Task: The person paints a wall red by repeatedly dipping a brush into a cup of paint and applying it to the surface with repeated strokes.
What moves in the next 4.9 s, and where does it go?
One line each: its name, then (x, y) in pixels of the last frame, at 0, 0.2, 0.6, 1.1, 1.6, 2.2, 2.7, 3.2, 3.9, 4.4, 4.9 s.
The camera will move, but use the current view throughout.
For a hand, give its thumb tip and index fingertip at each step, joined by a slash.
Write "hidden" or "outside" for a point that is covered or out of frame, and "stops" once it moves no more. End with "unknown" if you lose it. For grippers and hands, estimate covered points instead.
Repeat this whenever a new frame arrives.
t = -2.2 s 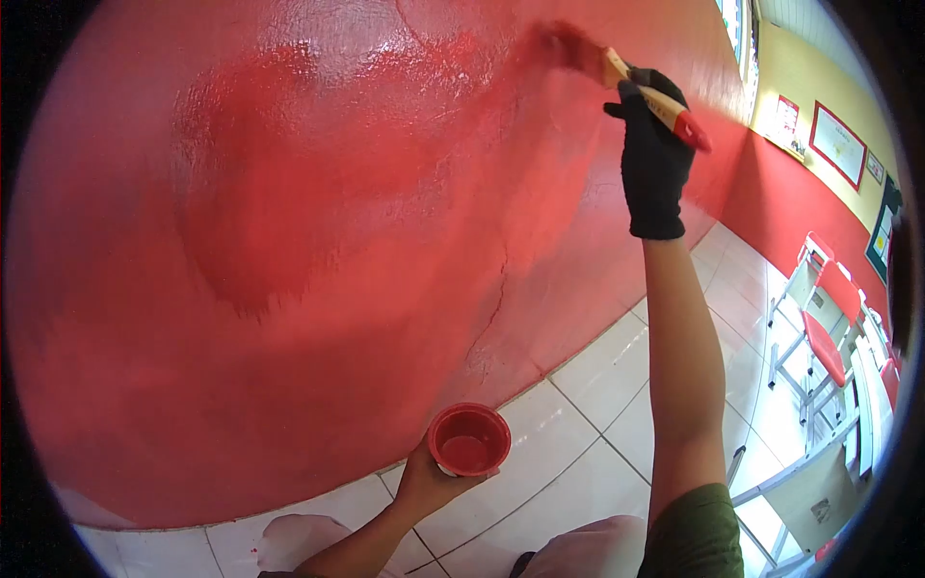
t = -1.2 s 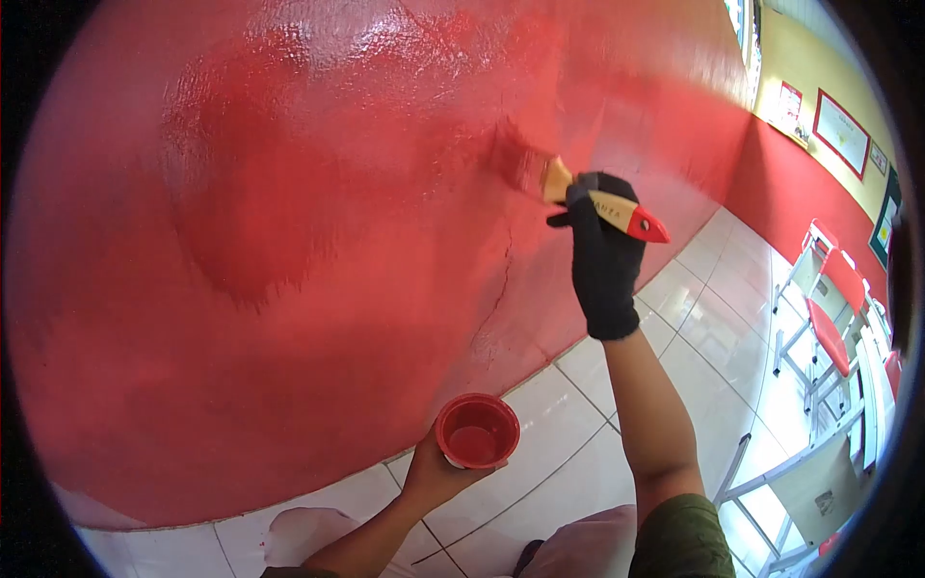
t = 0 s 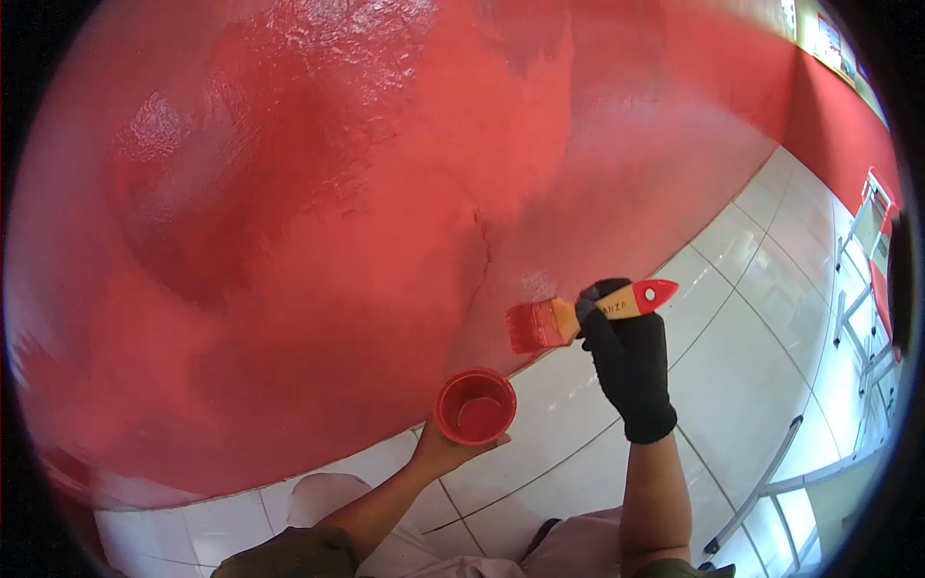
paintbrush with red-tipped wooden handle: (585, 312) (599, 308) (572, 310) (607, 319) (667, 241) (503, 338) (486, 338) (543, 279) (555, 216) (557, 59) outside
red paint cup: (476, 407) (476, 406) (464, 405) (501, 404) (546, 362) (497, 392) (487, 389) (489, 381) (482, 314) (469, 317) (454, 363)
left hand: (503, 444)/(485, 393) (508, 439)/(485, 390) (517, 432)/(474, 382) (550, 438)/(493, 373) (592, 397)/(525, 325) (536, 430)/(467, 368) (527, 423)/(461, 368) (526, 415)/(462, 358) (537, 363)/(472, 289) (531, 360)/(480, 304) (512, 405)/(465, 353)
right hand: (583, 306)/(586, 304) (598, 298)/(598, 297) (571, 304)/(571, 297) (622, 305)/(618, 298) (671, 222)/(662, 191) (479, 356)/(486, 330) (472, 350)/(474, 331) (533, 242)/(536, 247) (572, 173)/(559, 195) (552, 59)/(548, 42) outside

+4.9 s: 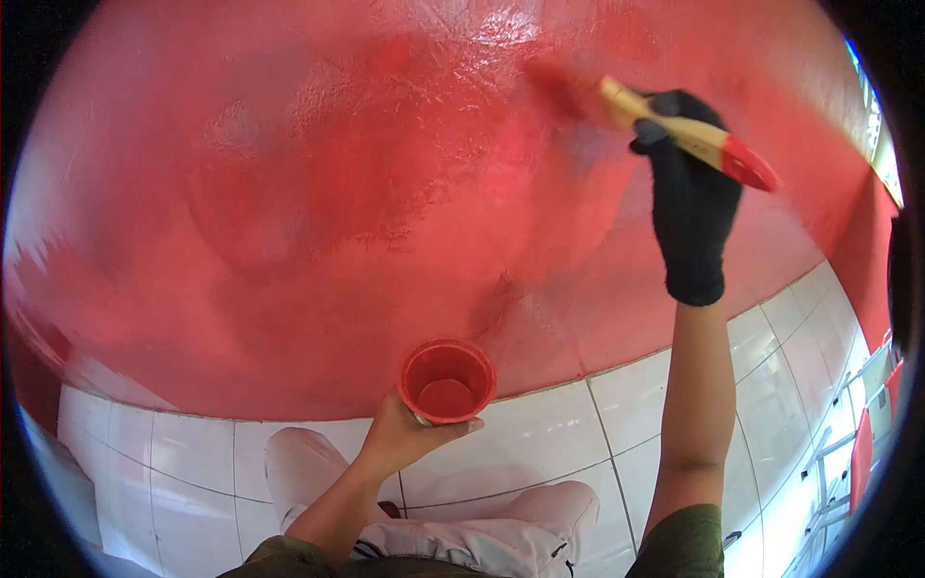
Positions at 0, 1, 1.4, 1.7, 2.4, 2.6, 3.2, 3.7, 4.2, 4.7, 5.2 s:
paintbrush with red-tipped wooden handle: (645, 117) (643, 148) (615, 200) (560, 244) (524, 269) (584, 185) (465, 318) (449, 314) (448, 303) (432, 313) (534, 158)
red paint cup: (447, 381) (445, 405) (437, 405) (439, 405) (433, 413) (434, 416) (423, 420) (420, 423) stops
left hand: (477, 428)/(458, 376) (475, 451)/(456, 395) (467, 450)/(449, 397) (467, 450)/(449, 396) (462, 455)/(438, 399) (463, 457)/(441, 399) (453, 461)/(431, 402) (450, 464)/(428, 405) (449, 469)/(426, 409) stops
right hand: (638, 127)/(650, 100) (624, 172)/(627, 145) (600, 213)/(606, 197) (561, 275)/(553, 257) (525, 282)/(509, 262) (565, 208)/(578, 185) (470, 332)/(459, 320) (453, 330)/(443, 310) (455, 325)/(444, 308) (444, 339)/(417, 321) (519, 178)/(535, 142)

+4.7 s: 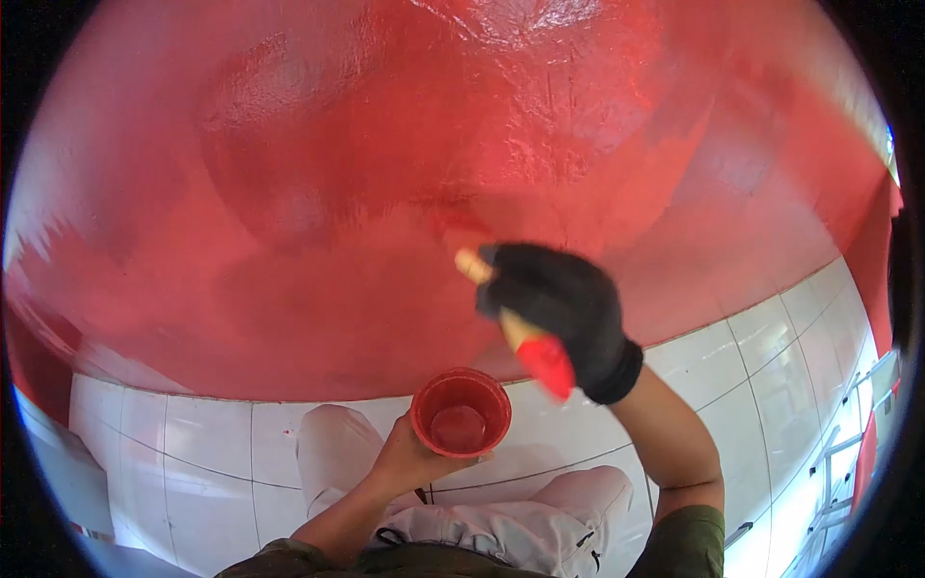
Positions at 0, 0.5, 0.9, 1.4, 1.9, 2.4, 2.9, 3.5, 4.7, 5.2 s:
paintbrush with red-tipped wooden handle: (491, 286) (616, 120) (510, 269) (577, 201) (701, 116) (687, 116) (621, 235) (627, 291) (548, 355) (588, 355)
red paint cup: (461, 413) (457, 411) (460, 410) (464, 411) (463, 409) (469, 412) (474, 416) (485, 402) (523, 390) (519, 388)
left hand: (491, 456)/(465, 388) (485, 455)/(463, 390) (490, 455)/(467, 392) (497, 457)/(478, 398) (496, 456)/(482, 402) (501, 461)/(486, 402) (506, 463)/(494, 408) (509, 441)/(488, 376) (541, 430)/(512, 368) (543, 418)/(514, 360)
right hand: (502, 315)/(477, 295) (599, 140)/(617, 103) (529, 271)/(507, 247) (588, 226)/(563, 193) (696, 144)/(696, 102) (684, 140)/(673, 114) (624, 258)/(610, 225) (608, 300)/(616, 276) (524, 365)/(542, 352) (621, 326)/(602, 337)

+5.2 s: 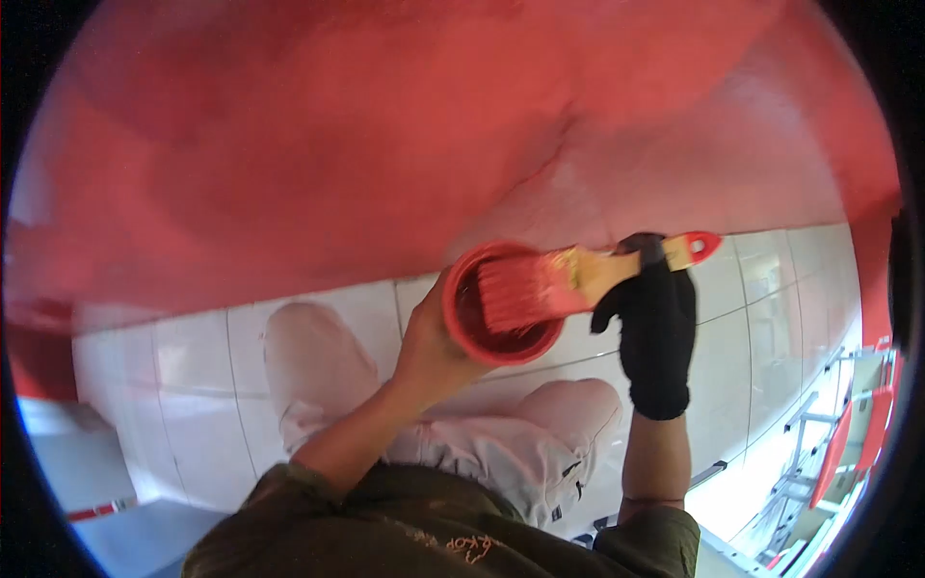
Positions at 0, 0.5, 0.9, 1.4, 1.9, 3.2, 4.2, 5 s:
paintbrush with red-tipped wooden handle: (601, 272) (629, 295) (729, 239) (774, 168) (839, 107) (792, 140) (716, 178) (770, 119)
red paint cup: (503, 303) (511, 299) (510, 300) (490, 313) (489, 318) (479, 320) (468, 315) (462, 309)
left hand: (532, 347)/(498, 263) (548, 348)/(521, 263) (546, 350)/(518, 278) (528, 366)/(499, 297) (528, 371)/(504, 303) (515, 375)/(494, 308) (502, 369)/(478, 303) (498, 365)/(476, 298)
right hand: (654, 241)/(623, 248) (679, 296)/(656, 281) (763, 278)/(743, 247) (810, 198)/(781, 160) (863, 154)/(842, 116) (820, 164)/(802, 148) (741, 199)/(724, 187) (803, 154)/(781, 139)

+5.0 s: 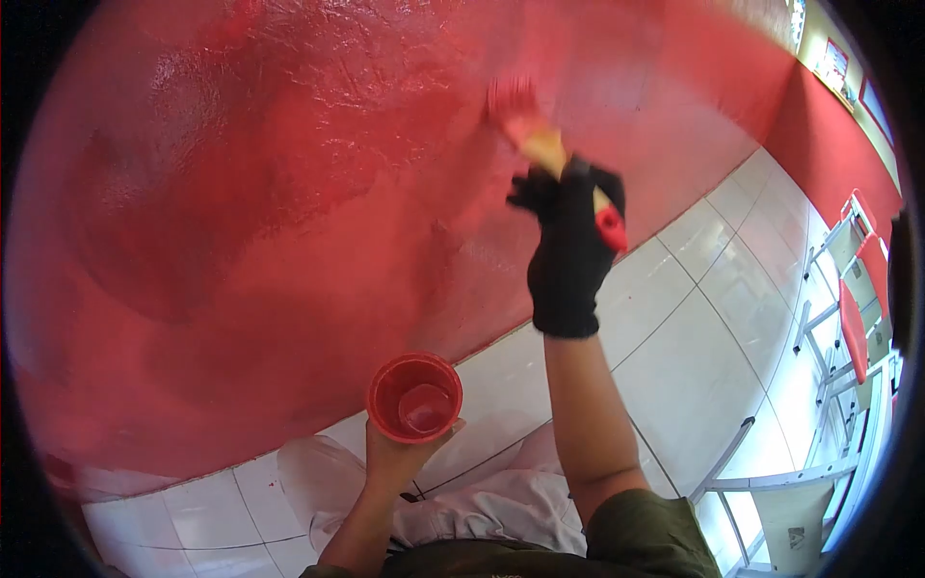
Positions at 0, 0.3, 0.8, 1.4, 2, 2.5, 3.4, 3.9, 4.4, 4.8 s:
paintbrush with red-tipped wooden handle: (552, 158) (604, 103) (533, 225) (557, 184) (552, 246) (620, 99) (606, 81) (560, 245) (532, 266) (545, 307)
red paint cup: (415, 397) (410, 398) (408, 401) (413, 404) (413, 406) (416, 406) (421, 406) (420, 407) (420, 405) (432, 404)
right hand: (585, 164)/(573, 162) (648, 124)/(629, 123) (557, 235)/(549, 232) (579, 185)/(568, 189) (577, 253)/(567, 256) (645, 97)/(638, 92) (640, 89)/(625, 88) (582, 249)/(576, 247) (556, 277)/(549, 271) (585, 301)/(570, 300)

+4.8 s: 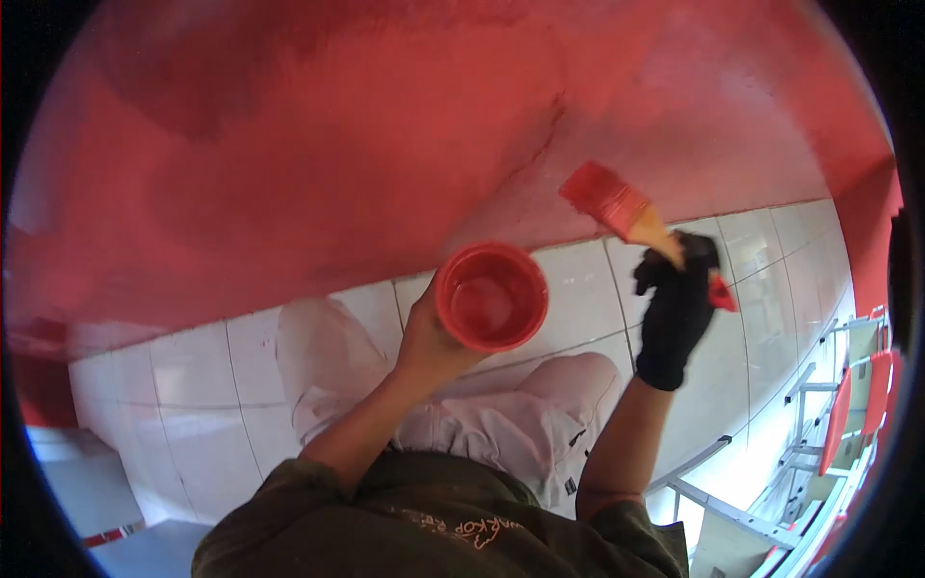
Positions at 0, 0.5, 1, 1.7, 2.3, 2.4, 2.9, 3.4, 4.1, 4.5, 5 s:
paintbrush with red-tipped wooden handle: (650, 233) (534, 298) (520, 287) (572, 282) (644, 207) (652, 187) (645, 146) (694, 126) (708, 84) (738, 61) (612, 192)
red paint cup: (490, 296) (498, 301) (493, 299) (484, 296) (473, 286) (474, 286) (469, 291) (468, 291) stops
right hand: (694, 244)/(676, 237) (530, 274)/(541, 284) (512, 269)/(521, 274) (628, 254)/(613, 258) (676, 227)/(660, 212) (680, 208)/(665, 194) (673, 179)/(657, 158) (721, 156)/(703, 141) (749, 112)/(728, 100) (777, 101)/(752, 78) (635, 209)/(625, 201)

